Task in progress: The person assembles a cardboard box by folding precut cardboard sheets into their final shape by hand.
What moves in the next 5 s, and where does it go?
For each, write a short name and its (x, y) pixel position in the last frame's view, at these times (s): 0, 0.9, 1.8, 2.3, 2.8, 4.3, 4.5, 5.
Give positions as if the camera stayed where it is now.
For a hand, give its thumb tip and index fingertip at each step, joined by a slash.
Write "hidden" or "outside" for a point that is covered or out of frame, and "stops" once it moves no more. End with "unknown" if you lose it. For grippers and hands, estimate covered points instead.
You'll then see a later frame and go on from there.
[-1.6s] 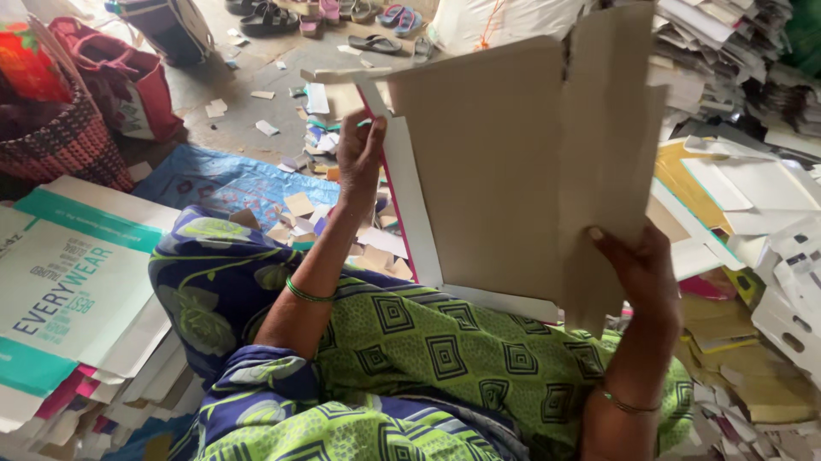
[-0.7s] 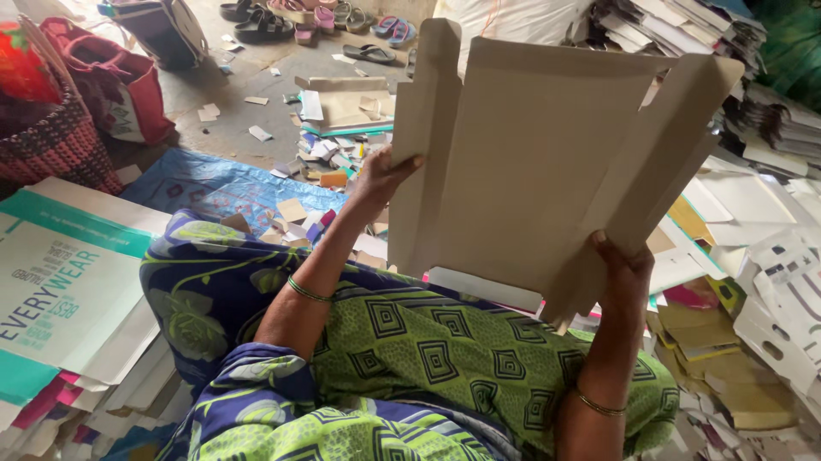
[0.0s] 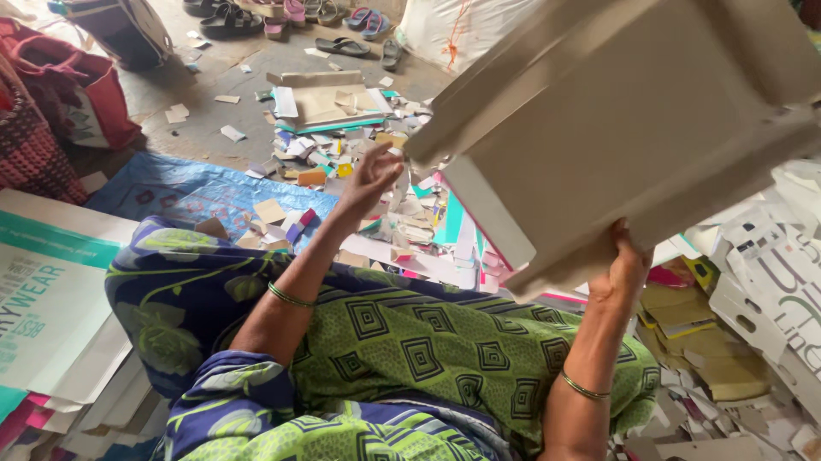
pink Berri Kids cardboard box sheet: (616, 141) (556, 131) (586, 117) (549, 145) (584, 140) (635, 141) (640, 134) (673, 102)
left hand: (402, 167)/(394, 141) (422, 186)/(414, 172) (421, 187)/(429, 177) (428, 204)/(441, 199) (426, 205)/(437, 195) (448, 230)/(454, 223) (438, 214)/(438, 196) (442, 143)/(417, 66)
right hand: (615, 225)/(639, 206) (524, 238)/(527, 223) (564, 228)/(566, 212) (577, 225)/(566, 219) (584, 230)/(584, 218) (606, 234)/(605, 218) (611, 231)/(616, 216) (645, 213)/(679, 208)

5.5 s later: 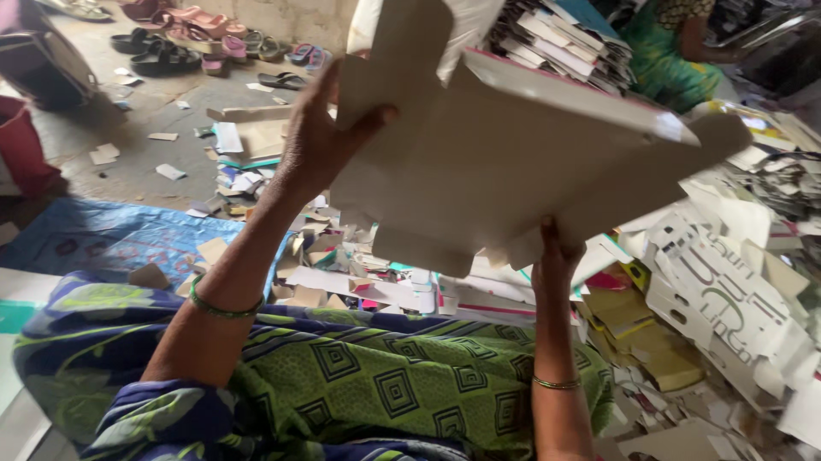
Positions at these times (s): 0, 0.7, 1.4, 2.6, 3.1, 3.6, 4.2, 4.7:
pink Berri Kids cardboard box sheet: (513, 160) (456, 137) (478, 229) (508, 227) (526, 221) (512, 223) (529, 155) (465, 202)
left hand: (391, 125)/(375, 79) (409, 129)/(449, 46) (409, 205)/(404, 207) (422, 231)/(421, 228) (412, 212)/(413, 200) (404, 210)/(399, 202) (344, 204)/(345, 192) unknown
right hand: (548, 223)/(557, 212) (560, 120)/(554, 89) (504, 253)/(499, 214) (437, 238)/(435, 232) (451, 223)/(439, 209) (435, 223)/(422, 206) (518, 183)/(523, 160) (486, 223)/(463, 212)

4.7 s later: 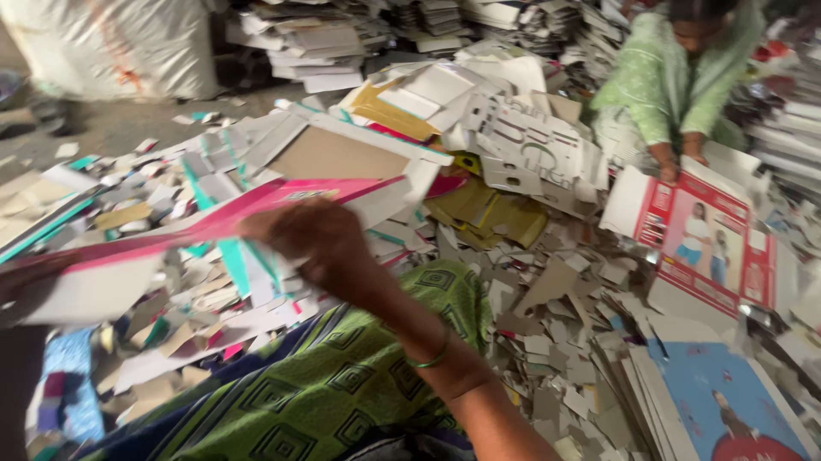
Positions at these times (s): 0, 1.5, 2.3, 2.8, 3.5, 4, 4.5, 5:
pink Berri Kids cardboard box sheet: (237, 224) (242, 259) (67, 405) (103, 398) (139, 379) (94, 386) (68, 389) (0, 278)
right hand: (276, 234)/(243, 236) (313, 206)/(311, 206) (221, 290)/(194, 263) (260, 323)/(248, 322) (236, 305)/(233, 307) (243, 318)/(235, 301) (250, 287)/(236, 291) (312, 241)/(294, 231)

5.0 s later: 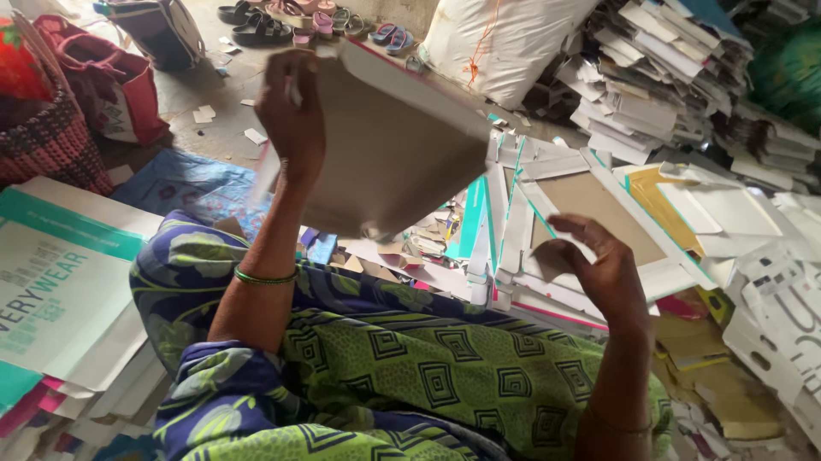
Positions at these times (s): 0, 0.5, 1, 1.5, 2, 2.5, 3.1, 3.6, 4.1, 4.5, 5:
pink Berri Kids cardboard box sheet: (385, 143) (394, 143) (407, 108) (425, 130) (459, 144) (372, 237) (363, 256) (350, 259) (346, 259) (356, 259) (342, 243)
left hand: (307, 64)/(302, 60) (282, 108)/(287, 107) (268, 111)/(283, 104) (288, 126)/(301, 121) (321, 129)/(267, 106) (416, 208)/(426, 183) (436, 241)/(437, 233) (425, 272)/(429, 263) (431, 261)/(435, 255) (427, 256)/(435, 251) (428, 256)/(424, 254)
right hand: (562, 242)/(554, 225) (498, 237)/(528, 203) (495, 233)/(525, 202) (519, 227)/(519, 213) (513, 222)/(511, 210) (470, 242)/(464, 240) (458, 248)/(455, 234) (446, 276)/(438, 265) (443, 265)/(451, 261) (456, 257)/(449, 250) (452, 271)/(457, 265)

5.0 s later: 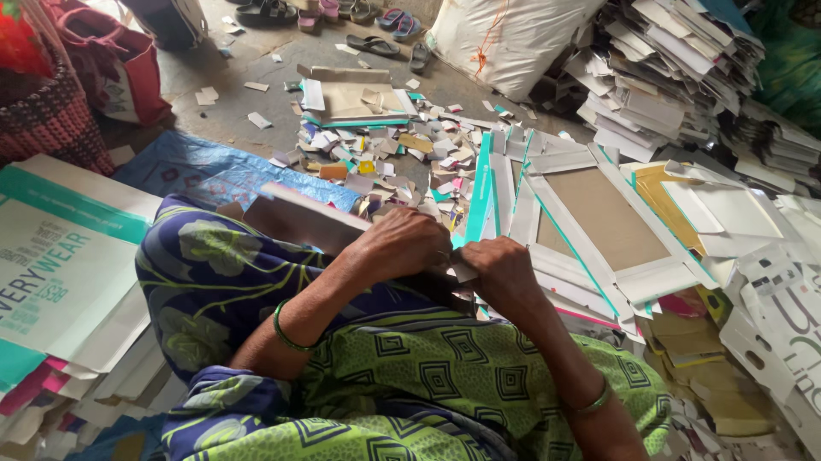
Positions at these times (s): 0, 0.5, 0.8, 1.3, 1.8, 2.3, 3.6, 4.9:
pink Berri Kids cardboard box sheet: (353, 237) (348, 179) (392, 147) (441, 187) (399, 164) (424, 197) (452, 226) (449, 215)
left hand: (439, 256)/(435, 253) (342, 127)/(345, 120) (279, 106)/(282, 94) (333, 129)/(337, 125) (329, 169)/(291, 143) (344, 138)/(340, 128) (414, 191)/(406, 195) (419, 177)/(428, 163)
right hand: (462, 271)/(467, 266) (552, 239)/(549, 228) (491, 238)/(512, 196) (527, 172)/(554, 139) (503, 100)/(508, 93) (466, 164)/(444, 145) (452, 197)/(434, 188) (459, 181)/(452, 174)

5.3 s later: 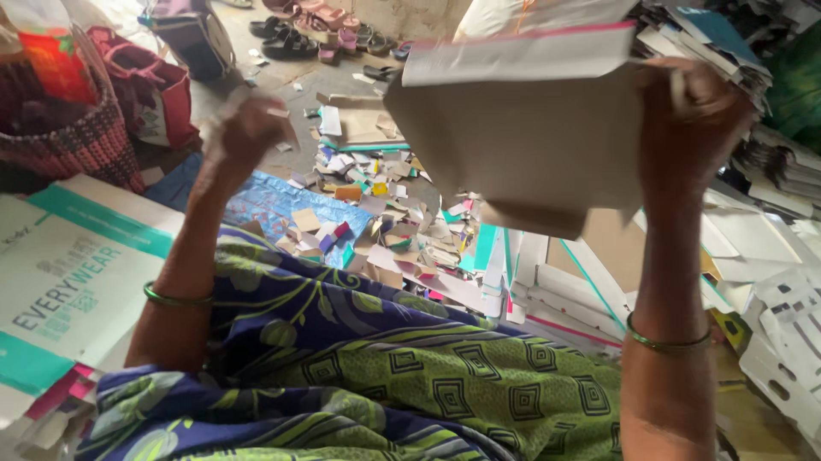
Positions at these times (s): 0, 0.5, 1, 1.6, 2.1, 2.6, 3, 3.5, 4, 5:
pink Berri Kids cardboard box sheet: (526, 128) (420, 180) (452, 172) (510, 153) (517, 192) (508, 195) (520, 181) (510, 200) (483, 250) (496, 231)
left hand: (279, 128)/(275, 110) (314, 126)/(360, 139) (347, 151)/(323, 94) (414, 141)/(387, 62) (414, 183)/(403, 110) (407, 185)/(397, 145) (418, 174)/(418, 161) (446, 168)/(415, 66) (492, 259)/(573, 173) (544, 196)/(556, 191)
right hand: (640, 78)/(640, 76) (541, 220)/(537, 222) (526, 283)/(520, 273) (587, 259)/(633, 231) (561, 279)/(586, 238) (562, 267)/(576, 252) (578, 268)/(594, 248) (564, 278)/(571, 271) (556, 281)/(555, 272) (570, 222)/(592, 191)

